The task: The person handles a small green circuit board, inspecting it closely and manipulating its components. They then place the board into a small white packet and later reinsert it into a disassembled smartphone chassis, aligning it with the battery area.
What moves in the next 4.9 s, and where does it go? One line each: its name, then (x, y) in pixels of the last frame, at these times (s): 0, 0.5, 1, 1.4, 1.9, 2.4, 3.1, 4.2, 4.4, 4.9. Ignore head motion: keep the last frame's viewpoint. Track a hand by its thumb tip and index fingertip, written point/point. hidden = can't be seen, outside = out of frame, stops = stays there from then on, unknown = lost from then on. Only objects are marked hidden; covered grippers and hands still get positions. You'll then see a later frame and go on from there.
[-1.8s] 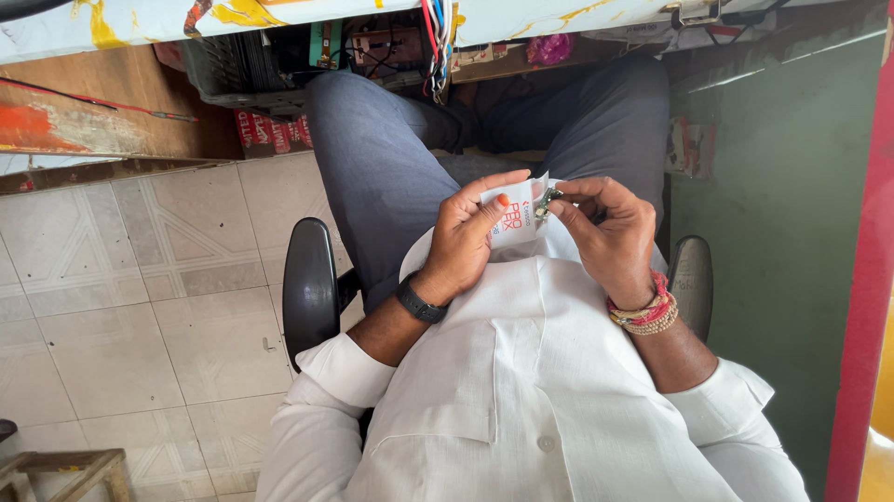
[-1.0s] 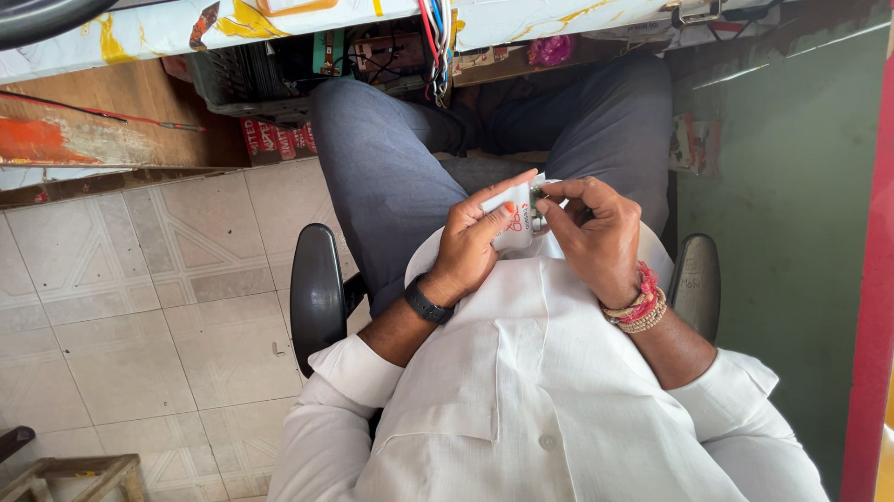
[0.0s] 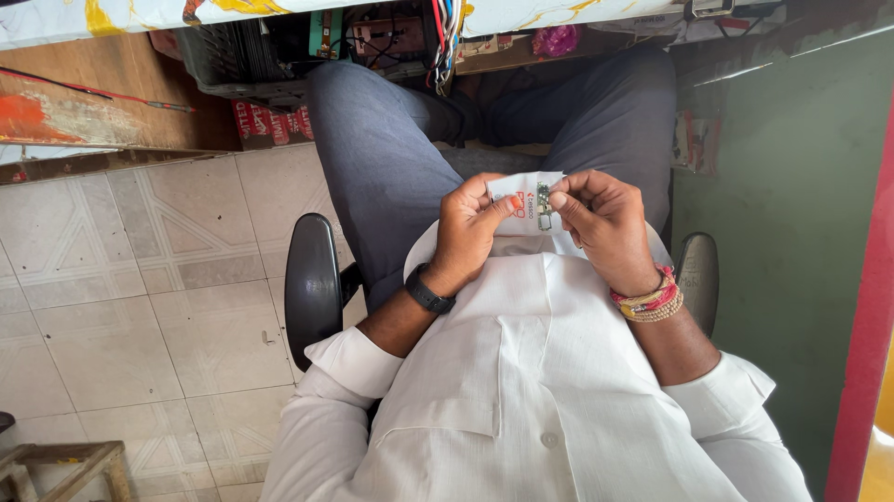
left hand: (517, 196)/(521, 183) (515, 201)/(503, 170) (534, 204)/(527, 201) (527, 206)/(515, 212) (528, 210)/(518, 216) (543, 216)/(523, 212) (540, 214)/(534, 152) (524, 177)/(527, 178) (519, 177)/(529, 175) (511, 175)/(528, 173)
right hand: (552, 193)/(551, 196) (556, 190)/(553, 194) (554, 192)/(550, 193) (554, 195)/(559, 193) (551, 201)/(549, 197) (550, 201)/(548, 197) (554, 200)/(555, 197) (555, 214)/(556, 199) (555, 202)/(562, 180) (565, 193)/(547, 182)

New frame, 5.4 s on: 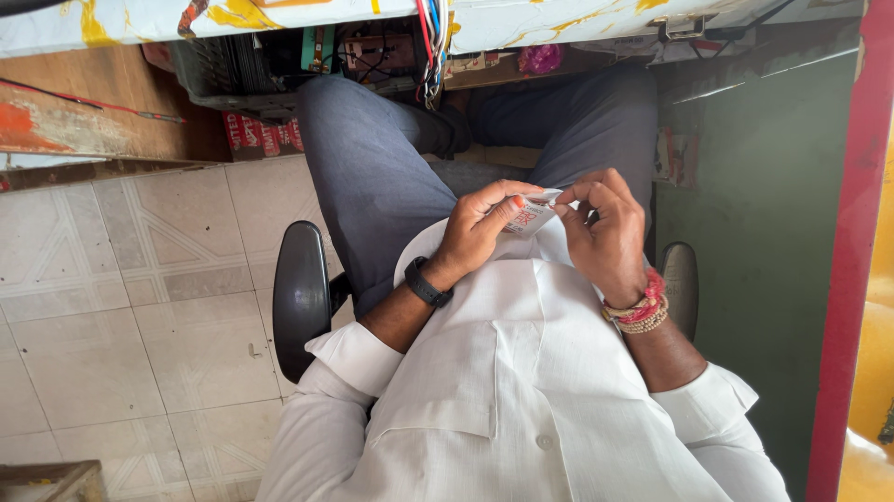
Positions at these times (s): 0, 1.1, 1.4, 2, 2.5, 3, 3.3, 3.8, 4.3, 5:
white PRO FIX packet: (531, 212) (511, 207) (514, 206) (516, 204) (510, 206) (507, 207) (502, 216) (387, 197) (196, 144) outside
white PRO FIX packet: hidden hidden hidden hidden hidden (282, 5) (282, 5) (282, 5) (307, 9) (350, 17)
left hand: (520, 201)/(538, 192) (490, 182)/(512, 184) (493, 186)/(512, 187) (501, 190)/(518, 181) (495, 189)/(516, 183) (485, 186)/(508, 184) (488, 195)/(513, 191) (384, 180)/(386, 169) (208, 129)/(193, 113) (225, 31)/outside
right hand: (559, 205)/(564, 199) (543, 207)/(552, 195) (554, 202)/(539, 197) (537, 196)/(540, 189) (513, 219)/(525, 197) (546, 191)/(556, 186) (527, 208)/(532, 210) (443, 184)/(452, 162) (314, 29)/outside (381, 12)/outside

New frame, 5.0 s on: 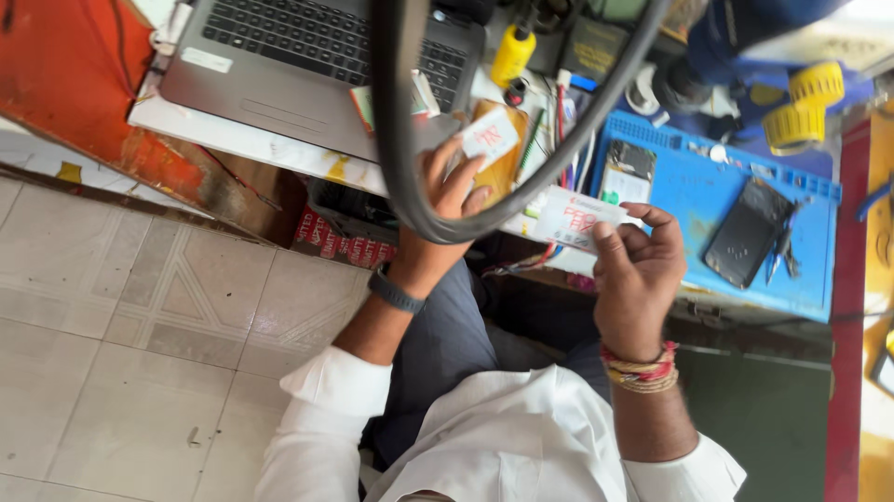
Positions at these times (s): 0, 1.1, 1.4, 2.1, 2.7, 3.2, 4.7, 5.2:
white PRO FIX packet: (489, 137) (530, 129) stops
white PRO FIX packet: (577, 220) (581, 344) (578, 348) (583, 350) (586, 362) (580, 356) (581, 363) (574, 361)
left hand: (485, 189)/(478, 157) (576, 353)/(580, 331) (574, 358)/(576, 338) (571, 359)/(574, 345) (571, 364)/(574, 358) (565, 357)/(565, 355) (561, 350)/(558, 352) (559, 342)/(557, 343)
right hand: (603, 229)/(623, 215) (613, 354)/(617, 360) (613, 360)/(617, 366) (598, 371)/(615, 354) (619, 359)/(625, 364) (607, 359)/(620, 349) (615, 374)/(610, 364) (596, 371)/(597, 363)

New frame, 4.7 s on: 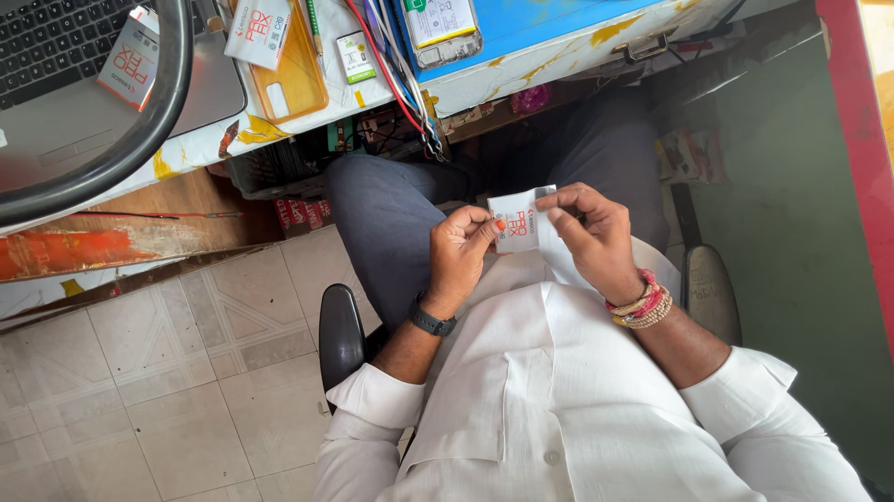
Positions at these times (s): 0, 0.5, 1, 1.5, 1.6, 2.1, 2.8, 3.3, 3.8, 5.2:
white PRO FIX packet: (521, 220) (517, 222) (510, 226) (502, 217) (488, 213) (483, 241) (484, 242) (499, 217) (595, 213) (628, 232)
small bright green circuit board: hidden hidden (529, 235) (528, 235) (527, 235) (525, 235) (532, 237) (510, 261) (616, 218) hidden
left hand: (500, 220)/(501, 223) (495, 214)/(498, 214) (498, 216)/(495, 212) (486, 209)/(482, 206) (474, 205)/(467, 201) (485, 233)/(494, 227) (488, 233)/(494, 230) (503, 218)/(503, 201) (575, 227)/(580, 208) (604, 207)/(605, 201)
right hand: (554, 211)/(542, 205) (540, 219)/(536, 210) (527, 228)/(526, 215) (528, 234)/(532, 224) (536, 227)/(541, 221) (542, 236)/(547, 248) (551, 239)/(559, 250) (525, 266)/(526, 253) (633, 219)/(633, 216) (660, 260)/(663, 251)

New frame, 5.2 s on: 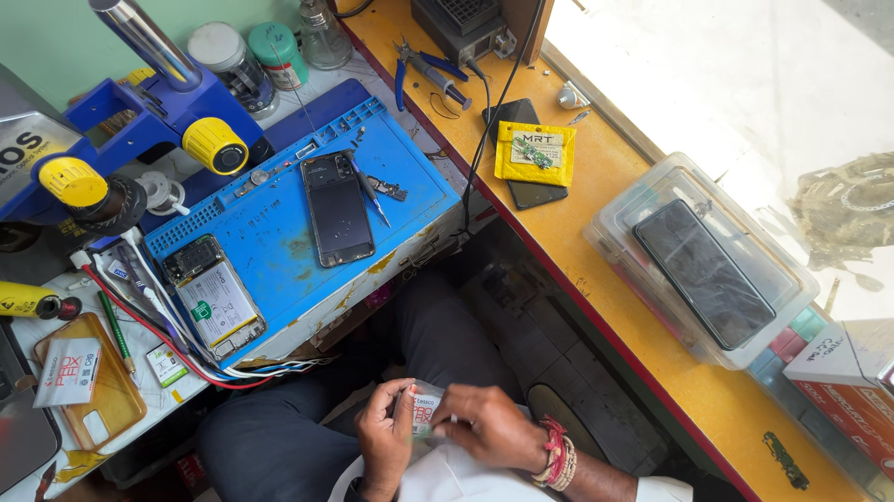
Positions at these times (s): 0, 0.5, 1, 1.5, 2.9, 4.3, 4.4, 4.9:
white PRO FIX packet: (423, 410) (438, 417) (442, 422) (437, 415) (441, 357) (421, 382) (421, 391) (423, 404)
small bright green circuit board: hidden (440, 389) (452, 393) (512, 296) (440, 324) (416, 348) (419, 354) (420, 364)
left hand: (410, 388)/(411, 381) (425, 399)/(421, 384) (436, 412)/(430, 387) (427, 400)/(411, 375) (422, 331)/(424, 330) (403, 359)/(407, 356) (404, 364)/(406, 362) (409, 377)/(410, 376)
right hand: (440, 435)/(438, 426) (446, 400)/(448, 392) (453, 399)/(456, 397) (529, 292)/(528, 298) (504, 235)/(518, 214) (434, 345)/(429, 333) (436, 350)/(431, 337) (435, 365)/(446, 336)

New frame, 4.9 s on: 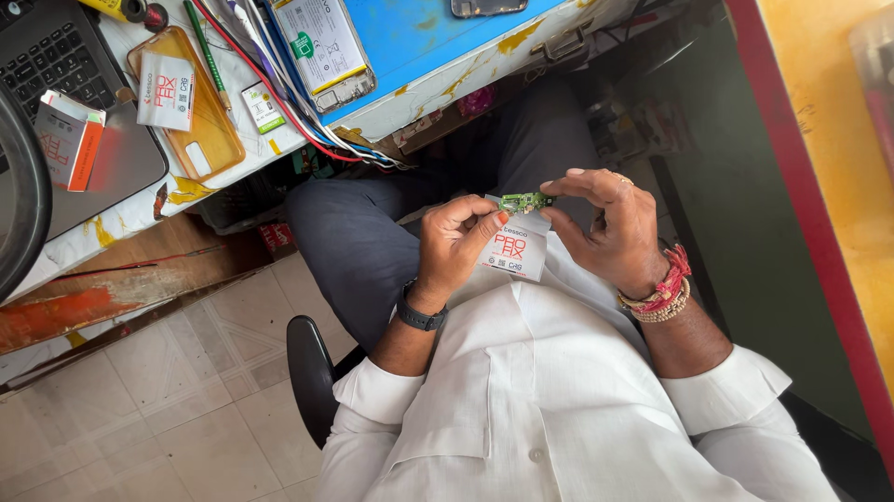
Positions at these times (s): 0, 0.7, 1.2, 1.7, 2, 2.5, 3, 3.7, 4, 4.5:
white PRO FIX packet: (513, 247) (516, 247) (511, 236) (512, 253) (518, 256) (520, 248) (521, 250) (525, 252) (530, 253) (534, 253)
left hand: (504, 214)/(504, 213) (509, 221)/(507, 218) (491, 202)/(498, 204) (492, 217)/(503, 218) (500, 221)/(510, 224) (497, 218)/(503, 218) (502, 223)/(509, 219) (507, 229)/(515, 223) (512, 230)/(517, 225) (515, 232)/(520, 225)
right hand: (541, 208)/(573, 174) (544, 210)/(567, 166) (548, 206)/(567, 187) (536, 226)/(537, 219) (541, 226)/(544, 221) (562, 200)/(571, 187) (555, 200)/(555, 200) stops

